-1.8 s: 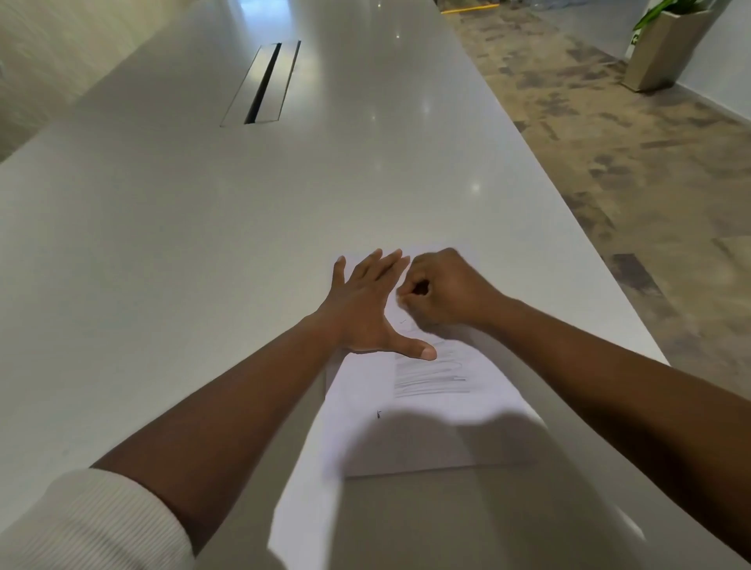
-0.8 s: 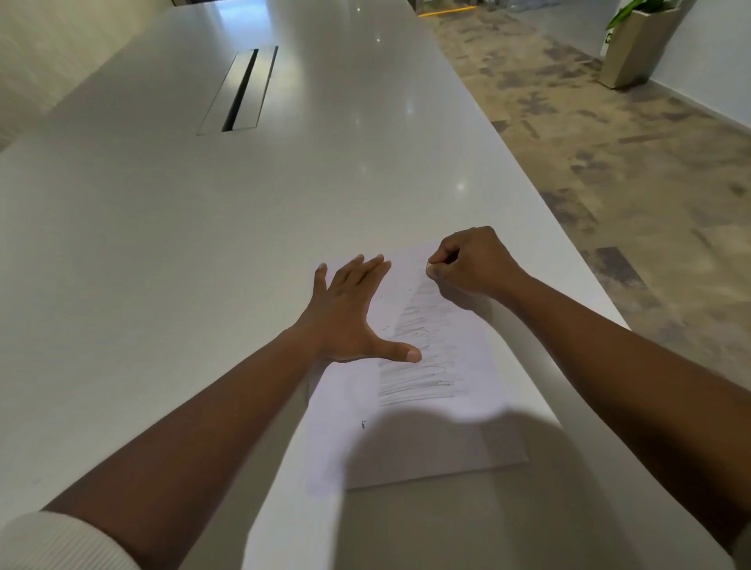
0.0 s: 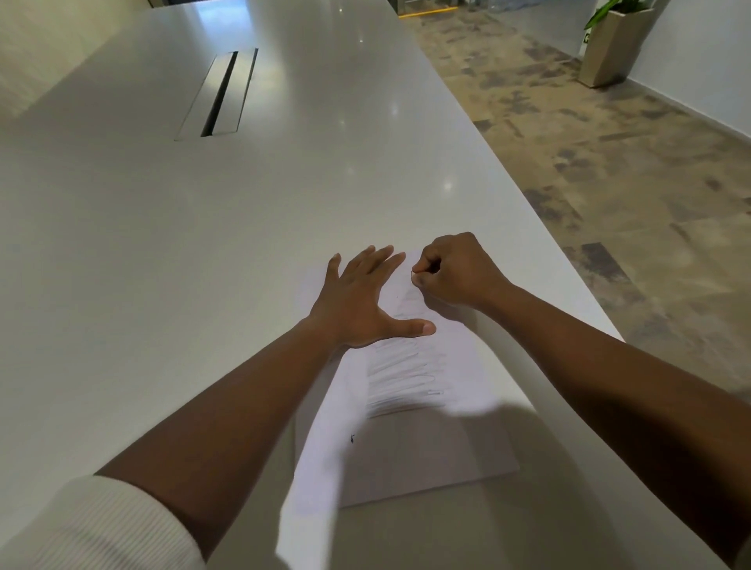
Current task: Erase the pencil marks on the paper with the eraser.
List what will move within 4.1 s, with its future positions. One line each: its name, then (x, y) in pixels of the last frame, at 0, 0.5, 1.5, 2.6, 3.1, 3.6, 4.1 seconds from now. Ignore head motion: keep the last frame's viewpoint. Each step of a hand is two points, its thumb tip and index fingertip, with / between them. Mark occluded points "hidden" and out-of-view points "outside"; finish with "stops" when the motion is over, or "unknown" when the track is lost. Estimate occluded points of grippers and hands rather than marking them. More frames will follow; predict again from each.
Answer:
small white eraser: (414, 277) (409, 265) (410, 262) (411, 276) (392, 282) (408, 301) (401, 301)
right hand: (418, 276)/(418, 279) (420, 263)/(414, 269) (418, 261)/(414, 262) (418, 277)/(415, 275) (400, 283)/(397, 281) (413, 299)/(414, 297) (409, 297)/(410, 299)

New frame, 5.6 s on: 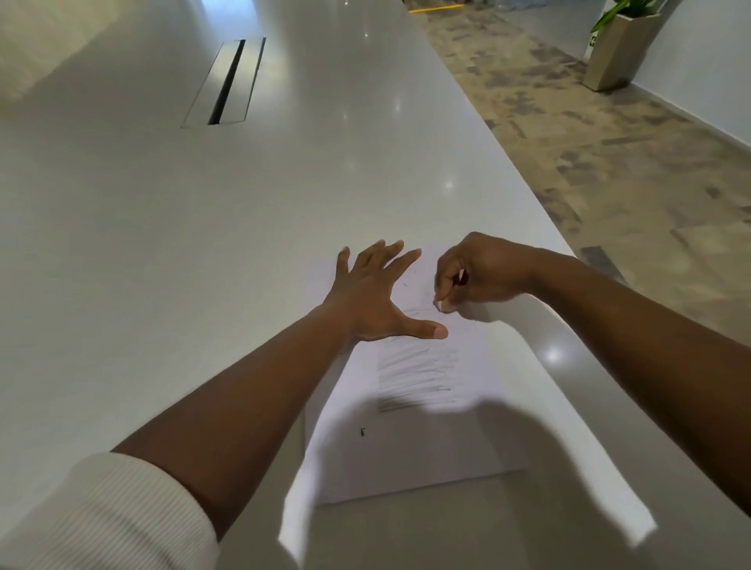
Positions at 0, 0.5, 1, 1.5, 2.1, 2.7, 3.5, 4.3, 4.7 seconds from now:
small white eraser: (439, 304) (439, 295) (428, 270) (443, 305) (434, 309) (418, 278) (415, 279) (411, 288) (422, 320)
right hand: (443, 305)/(441, 301) (444, 298)/(444, 297) (434, 271)/(433, 272) (447, 304)/(445, 303) (442, 310)/(441, 312) (428, 281)/(429, 284) (425, 281)/(424, 284) (420, 288)/(420, 292) (428, 321)/(429, 320)

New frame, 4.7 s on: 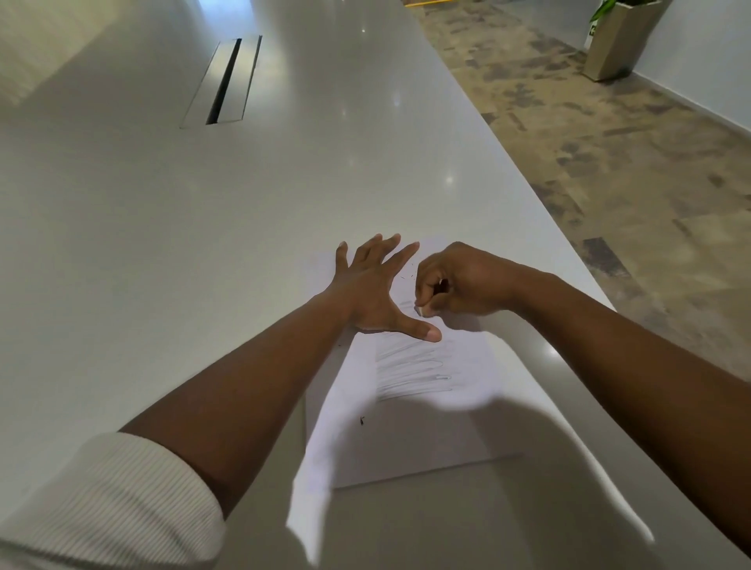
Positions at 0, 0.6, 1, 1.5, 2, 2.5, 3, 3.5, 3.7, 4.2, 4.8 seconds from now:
small white eraser: (419, 310) (406, 281) (426, 304) (431, 285) (440, 295) (443, 311) (432, 302) (428, 311) (419, 295) stops
left hand: (438, 334)/(416, 241) (438, 334)/(419, 245) (438, 333)/(415, 241) (440, 334)/(425, 248) (439, 335)/(425, 248) (439, 335)/(424, 248) (440, 336)/(424, 247) (439, 335)/(423, 246) (440, 335)/(426, 245) (438, 335)/(423, 246) (429, 360)/(405, 265)
right hand: (424, 311)/(426, 310) (413, 282)/(413, 285) (433, 306)/(433, 304) (438, 288)/(439, 290) (445, 296)/(444, 298) (447, 306)/(446, 306) (437, 301)/(435, 301) (430, 307)/(428, 307) (425, 293)/(422, 294) (420, 292)/(420, 291) (420, 284)/(419, 280)

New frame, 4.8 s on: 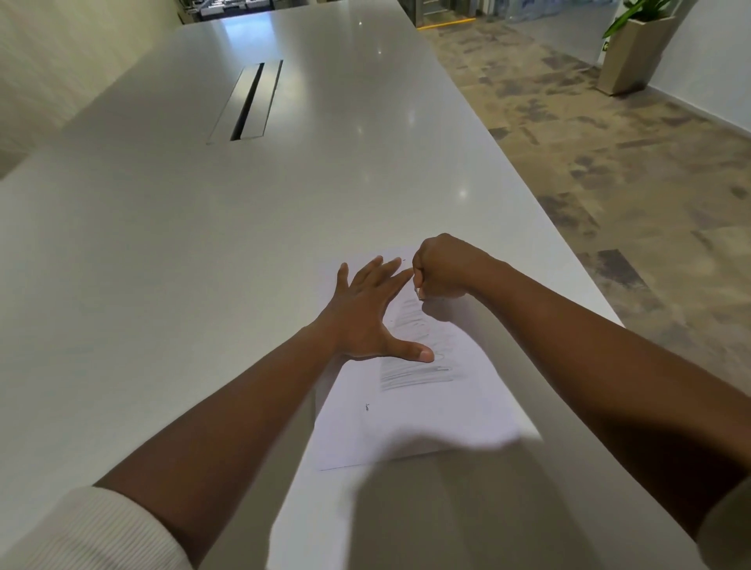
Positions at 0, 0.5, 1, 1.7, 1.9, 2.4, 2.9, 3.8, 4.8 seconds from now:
small white eraser: (418, 291) (415, 303) (416, 285) (411, 293) (393, 338) (397, 310) (392, 301) (395, 336) (413, 325)
right hand: (423, 283)/(423, 281) (423, 298)/(422, 306) (421, 283)/(418, 285) (416, 293)/(422, 298) (404, 336)/(406, 343) (403, 313)/(404, 318) (402, 302)/(406, 309) (403, 333)/(409, 335) (417, 329)/(426, 329)

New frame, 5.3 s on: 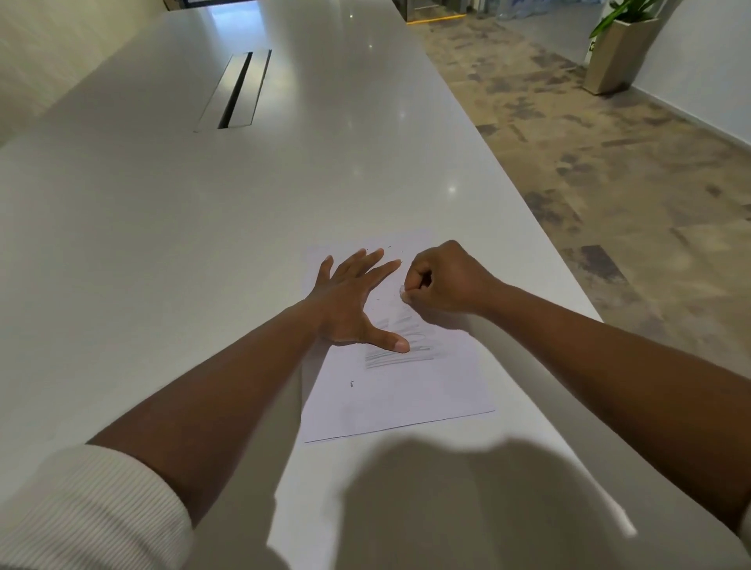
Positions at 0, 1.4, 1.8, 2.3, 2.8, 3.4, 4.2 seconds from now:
small white eraser: (404, 294) (400, 283) (386, 303) (391, 286) (386, 295) stops
left hand: (406, 345)/(396, 258) (407, 346)/(397, 258) (407, 347)/(396, 258) (408, 346)/(389, 252) (408, 346)/(391, 254) (396, 367)/(378, 267) (400, 380)/(363, 277)
right hand: (409, 297)/(418, 301) (405, 282)/(414, 285) (394, 300)/(400, 303) (397, 284)/(403, 286) (391, 291)/(390, 293) (391, 290)/(394, 296) (389, 298)/(388, 305)

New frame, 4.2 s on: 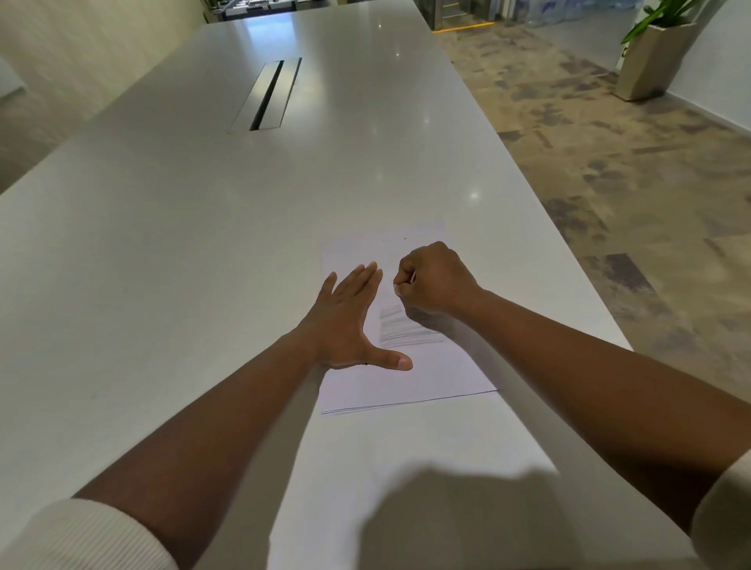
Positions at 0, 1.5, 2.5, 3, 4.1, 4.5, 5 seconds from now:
small white eraser: (397, 287) (384, 315) (378, 312) (383, 338) (380, 347) (392, 315) (383, 332)
left hand: (408, 361)/(378, 267) (406, 371)/(392, 271) stops
right hand: (401, 286)/(399, 292) (389, 316)/(392, 320) (389, 303)/(395, 314) (388, 338)/(393, 340) (384, 347)/(390, 348) (399, 312)/(401, 317) (389, 328)/(394, 332)

